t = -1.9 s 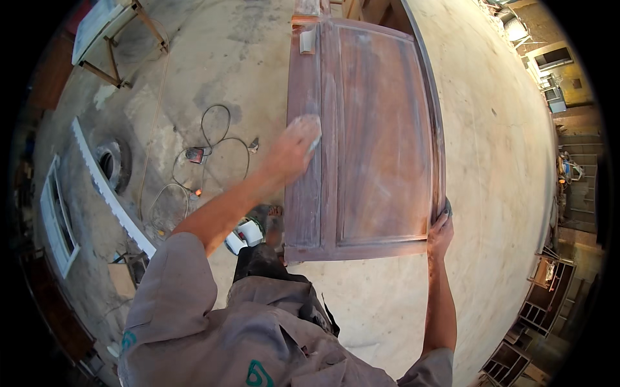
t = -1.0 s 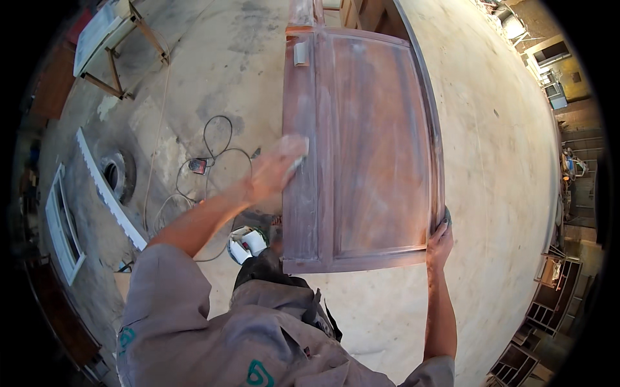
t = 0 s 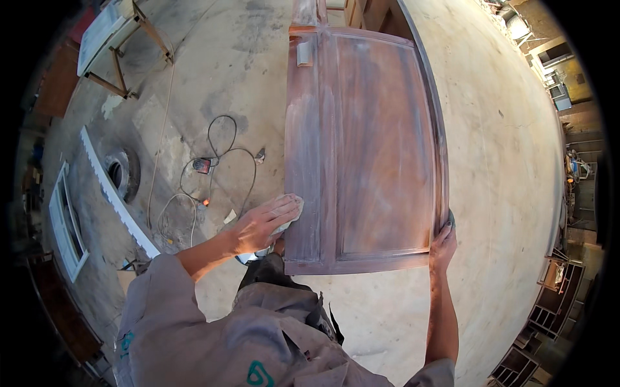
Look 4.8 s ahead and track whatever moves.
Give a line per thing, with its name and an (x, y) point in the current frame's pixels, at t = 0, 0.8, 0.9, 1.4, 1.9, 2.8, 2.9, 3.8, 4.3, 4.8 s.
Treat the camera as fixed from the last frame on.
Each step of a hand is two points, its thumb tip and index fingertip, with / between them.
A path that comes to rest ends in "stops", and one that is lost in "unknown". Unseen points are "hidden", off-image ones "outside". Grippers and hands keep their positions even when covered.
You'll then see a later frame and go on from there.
worn pale sandpaper pad: (291, 211) (289, 209) (286, 134) (328, 148) (322, 125) (320, 154) (323, 207) (340, 182) (337, 250) (406, 244)
folded grey-white sandpaper sheet: (451, 219) (451, 218) (451, 215) (451, 216) (450, 220) (450, 214) (450, 216) (443, 212) (447, 211) (439, 208)
left hand: (283, 206)/(299, 188) (280, 201)/(300, 186) (279, 164)/(297, 144) (327, 166)/(334, 139) (325, 123)/(329, 105) (310, 204)/(332, 187) (312, 213)/(333, 198) (320, 210)/(349, 203) (324, 264)/(352, 251) (388, 261)/(410, 245)
right hand: (449, 223)/(449, 213) (450, 223)/(449, 212) (449, 220)/(447, 210) (449, 221)/(447, 213) (449, 225)/(447, 215) (449, 220)/(445, 214) (448, 222)/(445, 217) (441, 220)/(438, 223) (445, 218)/(439, 221) (437, 216)/(429, 217)

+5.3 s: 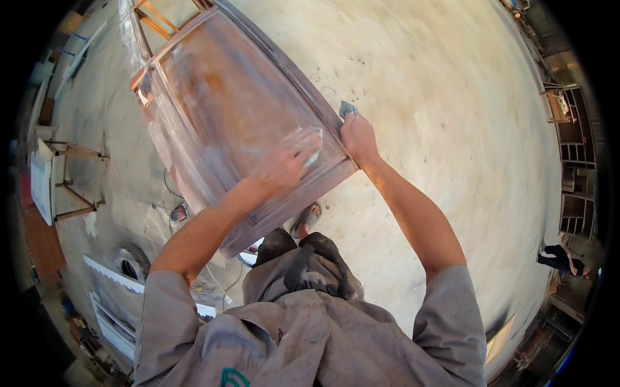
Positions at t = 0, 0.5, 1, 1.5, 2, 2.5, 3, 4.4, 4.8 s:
worn pale sandpaper pad: (311, 146) (327, 162) (278, 101) (296, 85) (334, 135) (264, 82) (217, 116) (217, 124) (220, 129)
folded grey-white sandpaper sheet: (347, 109) (347, 110) (351, 111) (362, 110) (347, 242) (377, 194) (351, 170) (323, 122) (301, 91)
left hand: (307, 162)/(318, 139) (321, 173)/(330, 152) (291, 131)/(295, 107) (293, 97)/(300, 76) (322, 145)/(340, 126) (271, 102)/(278, 82) (224, 131)/(221, 106) (229, 139)/(217, 116) (231, 145)/(216, 119)
right hand: (347, 113)/(345, 121) (349, 114)/(347, 121) (354, 113)/(351, 118) (368, 117)/(365, 122) (350, 247)/(347, 243) (372, 207)/(374, 193) (363, 185)/(344, 166) (328, 132)/(307, 111) (303, 96)/(282, 82)

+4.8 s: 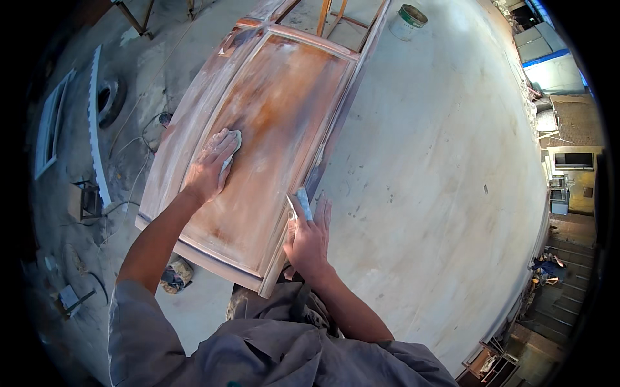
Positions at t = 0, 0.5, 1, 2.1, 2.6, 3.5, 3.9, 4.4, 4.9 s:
worn pale sandpaper pad: (231, 146) (213, 140) (205, 167) (205, 161) (206, 159) (211, 153) (201, 177) (305, 148) (340, 76)
folded grey-white sandpaper sheet: (300, 204) (346, 95) (349, 95) (349, 107) (305, 209) (297, 231) (344, 118) (362, 30) (346, 15)
left hand: (224, 164)/(236, 137) (215, 164)/(216, 136) (209, 180)/(201, 159) (214, 172)/(201, 156) (217, 168)/(203, 153) (222, 163)/(206, 148) (217, 190)/(200, 173) (311, 174)/(304, 145) (346, 99)/(343, 71)
right hand: (298, 207)/(299, 181) (339, 126)/(337, 109) (357, 94)/(353, 87) (350, 145)/(334, 126) (332, 209)/(305, 199) (312, 243)/(282, 243) (353, 134)/(338, 120) (368, 34)/(366, 34) (351, 19)/(349, 19)

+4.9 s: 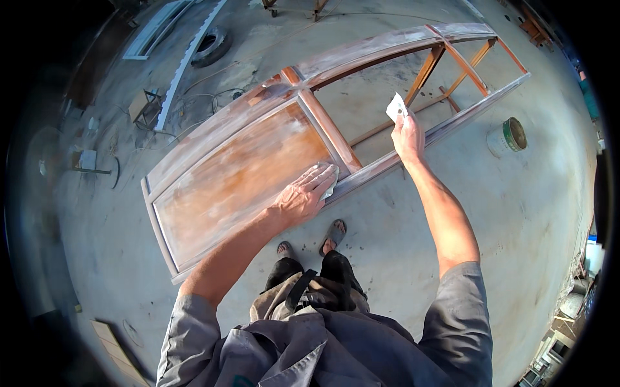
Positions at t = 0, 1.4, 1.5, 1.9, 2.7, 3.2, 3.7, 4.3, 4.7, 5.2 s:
worn pale sandpaper pad: (327, 178) (314, 144) (308, 134) (300, 117) (276, 130) (253, 139) (295, 114) (297, 124) (302, 124) (274, 147)
left hand: (319, 203)/(333, 175) (312, 147)/(311, 127) (310, 144)/(310, 125) (299, 132)/(299, 114) (286, 137)/(283, 120) (254, 154)/(252, 135) (294, 133)/(292, 115) (297, 142)/(294, 124) (298, 145)/(300, 127) (290, 161)/(289, 140)
right hand: (398, 116)/(400, 115) (402, 123)/(406, 121) (402, 123)/(406, 122) (401, 123)/(405, 125) (404, 125)/(408, 128) (401, 123)/(405, 126) (399, 121)/(404, 129) (399, 122)/(404, 125) (395, 123)/(398, 127) (400, 124)/(403, 123)

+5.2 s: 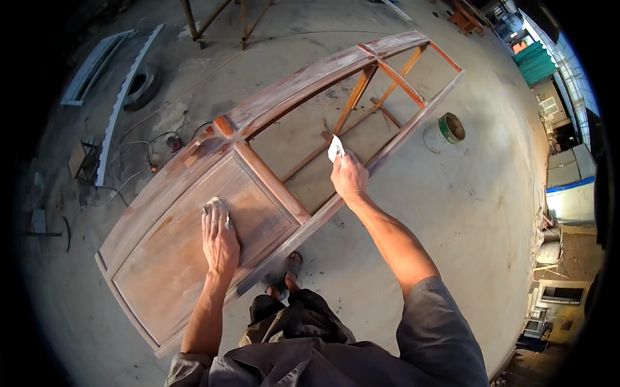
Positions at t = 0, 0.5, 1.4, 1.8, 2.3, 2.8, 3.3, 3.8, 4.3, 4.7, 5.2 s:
worn pale sandpaper pad: (216, 210) (250, 186) (244, 214) (264, 205) (239, 241) (271, 227) (269, 236) (243, 247) (250, 233) (270, 184) (294, 216)
left hand: (236, 221)/(230, 200) (257, 210)/(251, 190) (261, 224)/(257, 203) (271, 229)/(267, 206) (252, 257)/(249, 235) (273, 254)/(274, 230) (266, 264)/(270, 239) (253, 263)/(255, 238) (254, 253)/(259, 231) (273, 214)/(288, 195) (288, 238)/(304, 219)

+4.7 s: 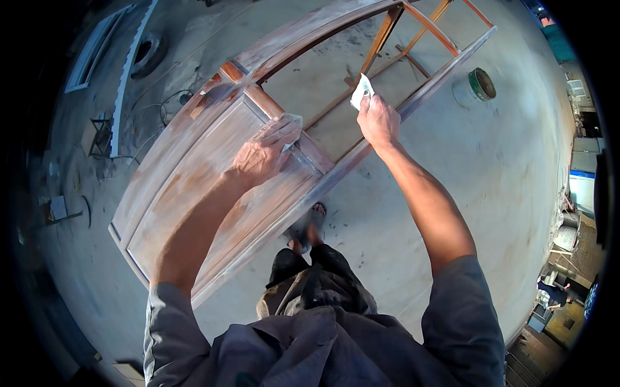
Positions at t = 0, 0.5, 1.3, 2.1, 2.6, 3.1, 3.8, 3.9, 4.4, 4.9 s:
worn pale sandpaper pad: (289, 130) (317, 165) (274, 110) (262, 101) (278, 117) (296, 139) (290, 126) (280, 119) (286, 140) (240, 126)
left hand: (293, 163)/(309, 142) (309, 190)/(328, 168) (281, 132)/(284, 110) (280, 122)/(277, 104) (283, 126)/(278, 107) (309, 161)/(301, 139) (292, 156)/(301, 133) (291, 156)/(302, 132) (279, 162)/(290, 139) (246, 150)/(240, 128)

